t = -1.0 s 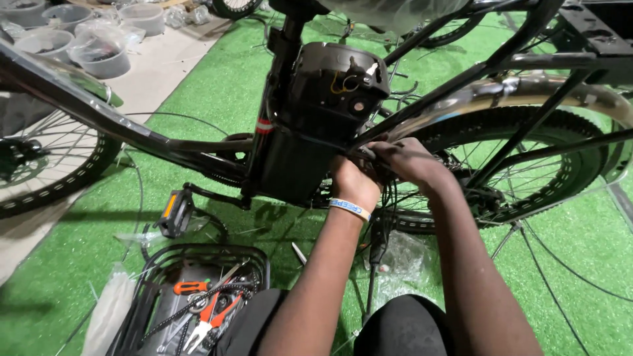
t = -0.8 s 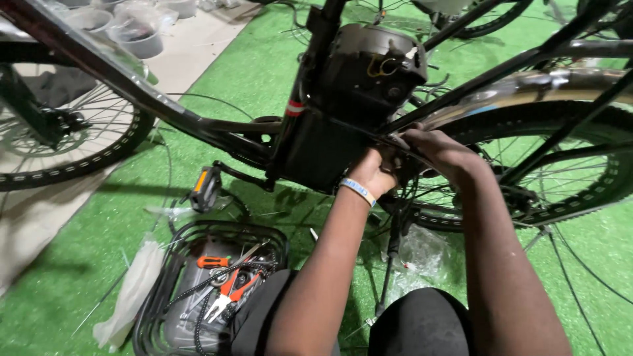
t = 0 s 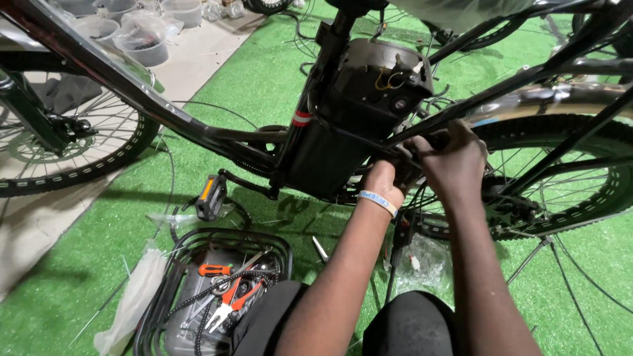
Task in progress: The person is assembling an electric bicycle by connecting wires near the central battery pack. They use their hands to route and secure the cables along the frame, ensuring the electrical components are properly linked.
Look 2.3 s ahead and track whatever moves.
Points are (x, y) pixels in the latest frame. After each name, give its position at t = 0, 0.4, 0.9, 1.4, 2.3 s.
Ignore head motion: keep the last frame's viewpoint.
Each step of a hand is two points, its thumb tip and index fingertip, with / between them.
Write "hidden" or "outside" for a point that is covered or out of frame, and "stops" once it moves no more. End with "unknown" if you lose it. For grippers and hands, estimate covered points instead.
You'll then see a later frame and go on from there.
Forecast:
bundle of black electrical cables: (411, 149) (423, 147) (430, 141) (449, 141) (451, 136)
left hand: (394, 155)/(397, 149) (397, 154)/(401, 147) (395, 151)/(401, 148) (390, 152)/(393, 156) (385, 170)/(382, 168)
right hand: (414, 142)/(431, 136) (440, 152)/(444, 143) (466, 123)/(475, 134) (474, 144)/(488, 117) (506, 144)/(521, 127)

